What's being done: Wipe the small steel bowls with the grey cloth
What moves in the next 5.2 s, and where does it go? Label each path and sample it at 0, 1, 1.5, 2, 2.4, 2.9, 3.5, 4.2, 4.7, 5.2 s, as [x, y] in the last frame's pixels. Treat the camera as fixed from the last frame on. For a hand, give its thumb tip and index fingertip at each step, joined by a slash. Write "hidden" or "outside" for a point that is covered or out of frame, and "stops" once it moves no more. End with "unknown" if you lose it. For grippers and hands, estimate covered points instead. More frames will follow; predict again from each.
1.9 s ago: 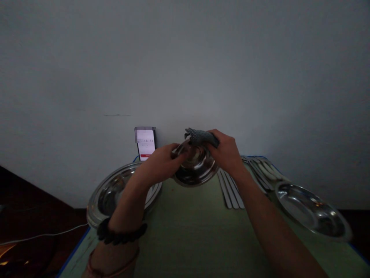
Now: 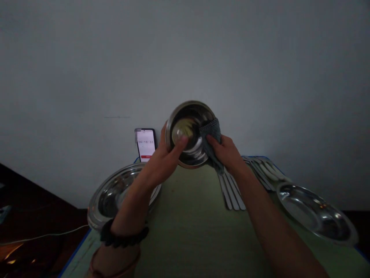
small steel bowl: [191, 134] [187, 148] [184, 152] [181, 158] [178, 159] [180, 162] [188, 125] [190, 163] [185, 167] [184, 141]
grey cloth: [212, 141] [232, 114] [207, 124] [198, 142] [205, 139] [195, 144] [201, 159] [195, 145] [191, 148] [215, 166]
left hand: [186, 136]/[176, 119] [167, 129]/[171, 147] [179, 130]/[180, 145] [178, 132]/[178, 152] [175, 133]/[175, 154] [178, 133]/[177, 154] [160, 133]/[182, 129] [189, 131]/[191, 159] [187, 136]/[180, 161] unknown
right hand: [207, 135]/[206, 143] [238, 113]/[221, 112] [219, 128]/[214, 104] [202, 133]/[193, 135] [216, 124]/[203, 119] [195, 138]/[185, 126] [215, 136]/[197, 126] [195, 142]/[185, 125] [204, 131]/[187, 123] [215, 124]/[202, 131]

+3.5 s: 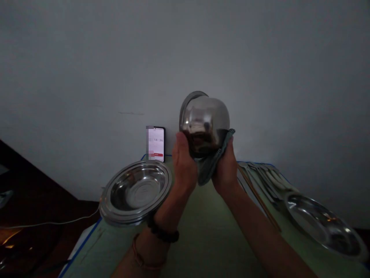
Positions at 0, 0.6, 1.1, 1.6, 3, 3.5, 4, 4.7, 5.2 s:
small steel bowl: [203, 126] [205, 162] [200, 166] [198, 141] [203, 157] [199, 150] [204, 148] [200, 149] [192, 141]
grey cloth: [213, 160] [211, 145] [207, 148] [228, 168] [204, 138] [225, 142] [206, 134] [227, 141] [211, 138]
left hand: [180, 131]/[198, 129] [207, 132]/[206, 159] [204, 136]/[195, 160] unknown
right hand: [230, 138]/[210, 127] [212, 142]/[201, 125] [222, 133]/[205, 123] [231, 127]/[215, 133] [207, 150]/[192, 132] [228, 132]/[217, 123] [203, 147]/[200, 126] [228, 130]/[216, 123] [214, 139]/[210, 119]

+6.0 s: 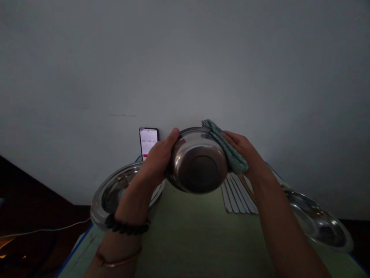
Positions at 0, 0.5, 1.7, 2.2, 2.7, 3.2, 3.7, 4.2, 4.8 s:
small steel bowl: [197, 160] [185, 135] [190, 166] [183, 156] [177, 146] [173, 140] [176, 140] [179, 164] [184, 201]
grey cloth: [227, 148] [216, 153] [225, 162] [223, 142] [241, 150] [244, 148] [219, 161] [234, 154] [240, 147]
left hand: [174, 128]/[179, 146] [153, 126]/[161, 135] [178, 136]/[181, 147] unknown
right hand: [218, 133]/[211, 139] [213, 135]/[207, 138] [212, 141]/[206, 148] [230, 123]/[220, 126] [258, 121]/[256, 128] [274, 120]/[269, 133] [207, 156]/[206, 159] [237, 133]/[225, 140] [232, 132]/[230, 122]

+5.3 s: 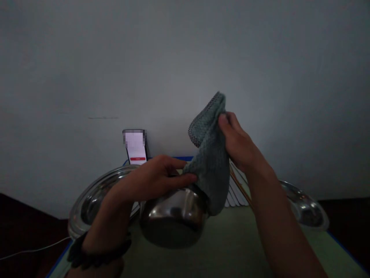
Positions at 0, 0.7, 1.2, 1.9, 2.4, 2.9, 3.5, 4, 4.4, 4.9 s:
small steel bowl: [174, 212] [172, 201] [178, 205] [172, 183] [169, 191] [169, 190] [173, 213] [167, 197] [176, 180] [177, 173]
grey cloth: [210, 153] [208, 142] [207, 154] [201, 164] [209, 163] [209, 159] [209, 169] [202, 162] [207, 160] [197, 163]
left hand: [197, 180]/[192, 190] [187, 159]/[189, 165] [190, 171]/[194, 168] [168, 148]/[167, 159] [173, 150]/[172, 165] [171, 148]/[169, 162] [187, 155]/[183, 170] [182, 157]/[176, 171] [179, 146]/[174, 163] [172, 136]/[167, 156]
right hand: [219, 115]/[211, 118] [221, 123]/[225, 100] [215, 130]/[215, 109] [208, 140]/[202, 142] [207, 146]/[206, 150] [210, 153]/[204, 151] [208, 133]/[204, 128] [213, 147]/[212, 147] [203, 144]/[209, 153] [182, 149]/[189, 156]

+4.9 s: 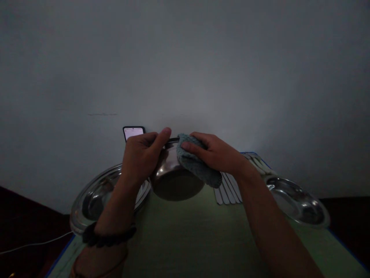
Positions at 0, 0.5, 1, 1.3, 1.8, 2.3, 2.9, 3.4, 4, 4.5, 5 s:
small steel bowl: [175, 170] [178, 162] [228, 140] [222, 144] [209, 153] [199, 159] [194, 143] [191, 160] [192, 149] [184, 136] [186, 135]
grey cloth: [195, 161] [193, 155] [240, 136] [237, 138] [221, 148] [210, 151] [228, 142] [213, 150] [229, 139] [222, 136] [223, 135]
left hand: [170, 133]/[166, 153] [173, 133]/[168, 151] [222, 116]/[220, 127] [223, 119]/[219, 134] [210, 118]/[203, 142] [200, 122]/[196, 147] unknown
right hand: [181, 146]/[187, 154] [194, 140]/[186, 144] [240, 116]/[238, 131] [232, 119]/[235, 135] [213, 126]/[221, 140] [203, 131]/[212, 143] [224, 125]/[218, 130] [199, 128]/[199, 139] [215, 118]/[208, 128] [212, 121]/[209, 130] [214, 118]/[201, 129]

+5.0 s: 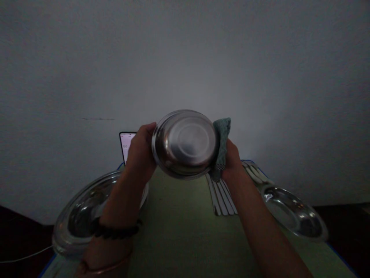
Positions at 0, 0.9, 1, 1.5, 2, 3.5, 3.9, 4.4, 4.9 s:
small steel bowl: [186, 144] [189, 138] [189, 154] [182, 144] [174, 133] [183, 155] [177, 160] [176, 144] [179, 139]
grey cloth: [221, 145] [223, 143] [221, 145] [215, 142] [232, 126] [192, 149] [189, 152] [197, 143] [191, 141]
left hand: [154, 126]/[161, 133] [160, 127]/[169, 129] [168, 132]/[172, 140] [149, 121]/[157, 131] [143, 127]/[156, 115] [187, 129]/[193, 147] [174, 123]/[175, 147] [152, 129]/[164, 124] [173, 124]/[186, 141]
right hand: [213, 128]/[200, 138] [216, 130]/[214, 136] [212, 133]/[213, 139] [213, 128]/[207, 136] [251, 123]/[232, 121] [197, 135]/[188, 125] [192, 144]/[179, 125] [204, 137]/[197, 116] [186, 146]/[178, 125]

